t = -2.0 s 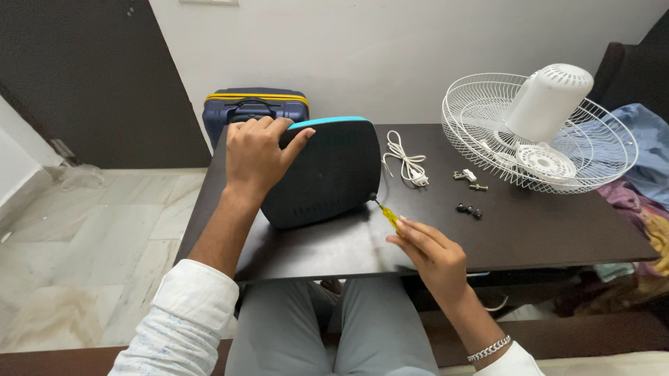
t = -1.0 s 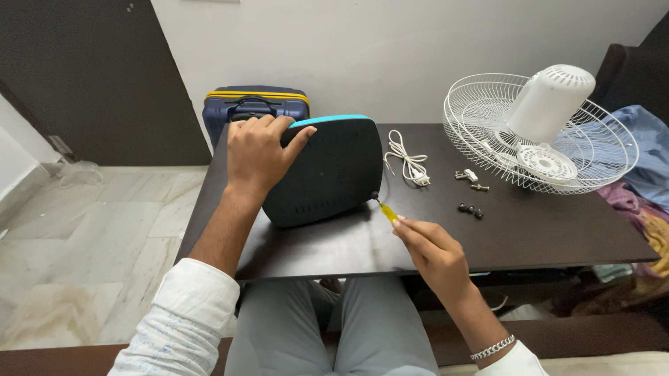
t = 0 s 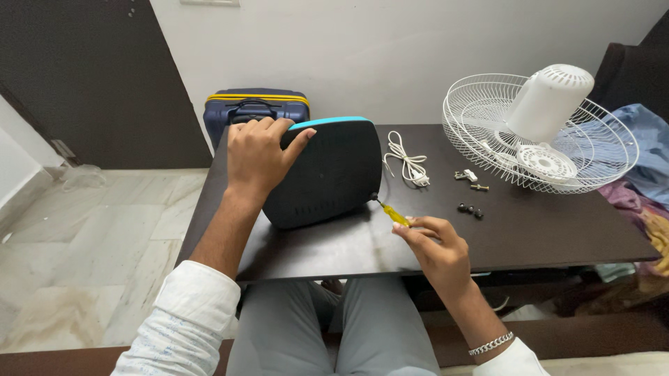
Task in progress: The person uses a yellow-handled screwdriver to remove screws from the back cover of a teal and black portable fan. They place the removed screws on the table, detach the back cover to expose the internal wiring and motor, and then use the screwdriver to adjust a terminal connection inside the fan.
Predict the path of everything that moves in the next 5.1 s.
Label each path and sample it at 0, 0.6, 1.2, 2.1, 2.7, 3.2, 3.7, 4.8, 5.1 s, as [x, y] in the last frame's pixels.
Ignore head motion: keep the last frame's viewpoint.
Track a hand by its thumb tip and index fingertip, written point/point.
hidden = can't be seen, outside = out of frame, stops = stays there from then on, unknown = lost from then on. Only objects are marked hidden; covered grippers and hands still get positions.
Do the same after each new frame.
yellow-handled screwdriver: [396, 216] [395, 212] [390, 223] [384, 219] [392, 229] [377, 217] [379, 220] [380, 207] [379, 208]
right hand: [397, 232]/[396, 223] [398, 232]/[399, 220] [383, 243]/[384, 225] [386, 239]/[384, 230] [389, 237]/[391, 224] [378, 240]/[375, 231] [379, 239]/[378, 230] [359, 213]/[373, 199] [366, 213]/[378, 202]

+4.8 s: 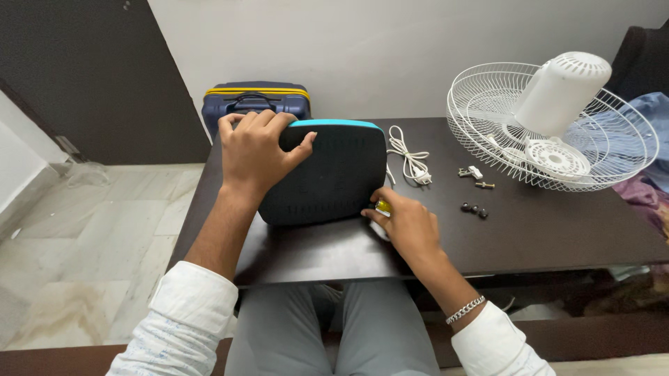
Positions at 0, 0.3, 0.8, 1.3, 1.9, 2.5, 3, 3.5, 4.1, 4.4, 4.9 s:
yellow-handled screwdriver: [384, 207] [383, 207] [386, 207] [386, 210] [498, 200] [511, 202] [509, 189] [455, 182] [412, 185] [424, 194] [391, 229]
black vented cover plate: [322, 174] [322, 174] [325, 176] [324, 176] [300, 172] [300, 172] [300, 172] [300, 172] [326, 175] [331, 187] [269, 246]
teal fan base: [324, 122] [323, 121] [323, 123] [322, 122] [326, 168] stops
black rubber foot with screw: [372, 206] [373, 205] [376, 208] [375, 210] [481, 193] [496, 201] [483, 198] stops
left hand: [312, 135]/[289, 123] [311, 135]/[287, 124] [310, 136]/[287, 125] [310, 136]/[286, 125] [405, 161]/[398, 152] [454, 198]/[446, 193] [454, 205]/[444, 201] [327, 159]/[314, 134] [267, 201]/[256, 176] [267, 209]/[254, 192] [191, 262]/[185, 252]
right hand: [362, 213]/[377, 198] [369, 212]/[382, 201] [369, 212]/[385, 203] [367, 215]/[379, 205] [481, 199]/[480, 189] [496, 204]/[496, 196] [492, 191]/[490, 182] [426, 181]/[429, 167] [385, 181]/[395, 169] [392, 191]/[398, 184] [361, 234]/[360, 222]

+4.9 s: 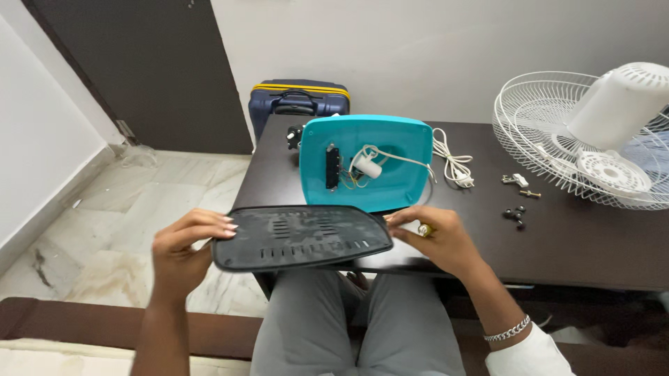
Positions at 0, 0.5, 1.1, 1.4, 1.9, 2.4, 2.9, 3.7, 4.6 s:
yellow-handled screwdriver: [425, 230] [484, 233] [550, 228] [550, 226] [443, 218] [534, 198] [532, 207] [439, 208] [533, 209]
black vented cover plate: [303, 236] [350, 270] [460, 260] [468, 263] [465, 264] [468, 257] [468, 256] [462, 262] [470, 257]
black rubber foot with screw: [521, 225] [521, 225] [521, 225] [526, 222] [428, 215] [414, 211] stops
black rubber foot with screw: [507, 214] [507, 214] [507, 214] [507, 214] [507, 214] [507, 214] [512, 213] [430, 215] [423, 210]
left hand: [234, 243]/[230, 232] [283, 272]/[289, 268] [391, 254]/[407, 254] [386, 251]/[407, 254] [398, 270]/[405, 255] [401, 274]/[405, 255] stops
right hand: [395, 232]/[394, 220] [456, 231]/[455, 221] [521, 233]/[532, 222] [524, 225]/[532, 217] [436, 225]/[431, 209] [513, 203]/[514, 194] [511, 209]/[525, 208] [433, 223]/[434, 207] [514, 217]/[526, 210]

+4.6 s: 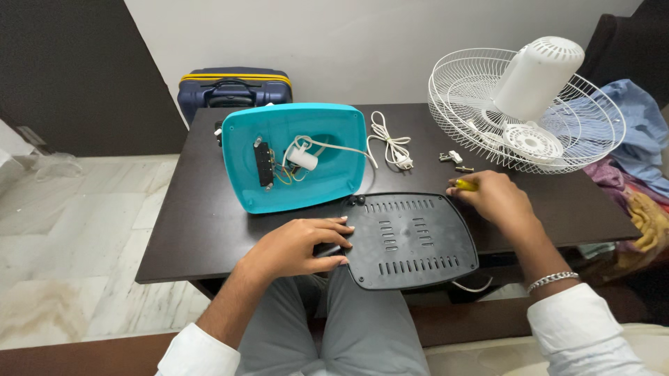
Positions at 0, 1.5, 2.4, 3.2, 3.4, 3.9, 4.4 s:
yellow-handled screwdriver: [465, 185] [467, 164] [394, 186] [355, 204] [350, 203] [360, 199] [444, 218]
black vented cover plate: [410, 239] [408, 237] [403, 241] [397, 248] [398, 248] [398, 245] [424, 228]
black rubber foot with screw: [457, 186] [457, 186] [382, 198] hidden hidden hidden [455, 169]
black rubber foot with screw: [451, 192] [447, 169] stops
left hand: [343, 264]/[345, 247] [343, 258]/[342, 243] [341, 260]/[342, 244] [342, 261]/[344, 245] [342, 261]/[344, 244] [342, 265]/[344, 246] [372, 276]/[376, 241]
right hand: [449, 194]/[459, 186] [450, 173]/[454, 164] [382, 199]/[389, 189] [363, 207]/[347, 196] [360, 208]/[354, 198] [358, 208]/[350, 188] [425, 230]/[431, 211]

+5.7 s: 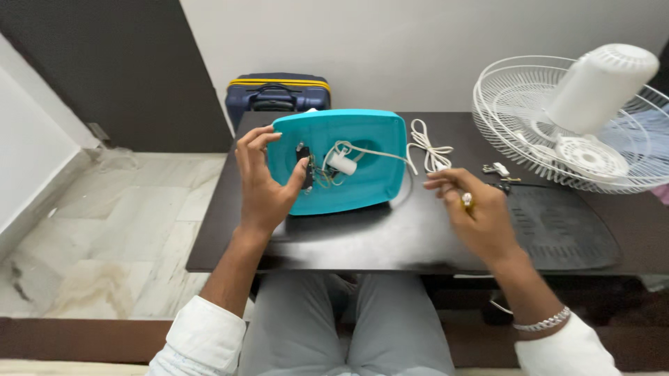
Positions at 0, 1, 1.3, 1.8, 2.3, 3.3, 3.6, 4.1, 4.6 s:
yellow-handled screwdriver: [468, 205] [359, 177] [358, 179] [347, 187] [355, 187] [356, 178] [356, 178] [339, 177] [331, 169]
teal fan base: [337, 161] [358, 155] [356, 154] [355, 156] [353, 159] [357, 160] [358, 160] [356, 154] [352, 154]
left hand: [306, 165]/[279, 136] [330, 154]/[314, 121] [326, 152]/[309, 123] [323, 157]/[305, 124] [320, 157]/[303, 125] [323, 158]/[301, 114] [321, 154]/[304, 121] [325, 158]/[301, 118] [315, 148]/[318, 140]
right hand: [442, 186]/[432, 176] [337, 164]/[348, 160] [333, 166]/[346, 162] [331, 177]/[337, 168] [336, 178]/[341, 171] [340, 172]/[339, 159] [340, 174]/[341, 160] [325, 171]/[330, 156] [313, 173]/[329, 157]

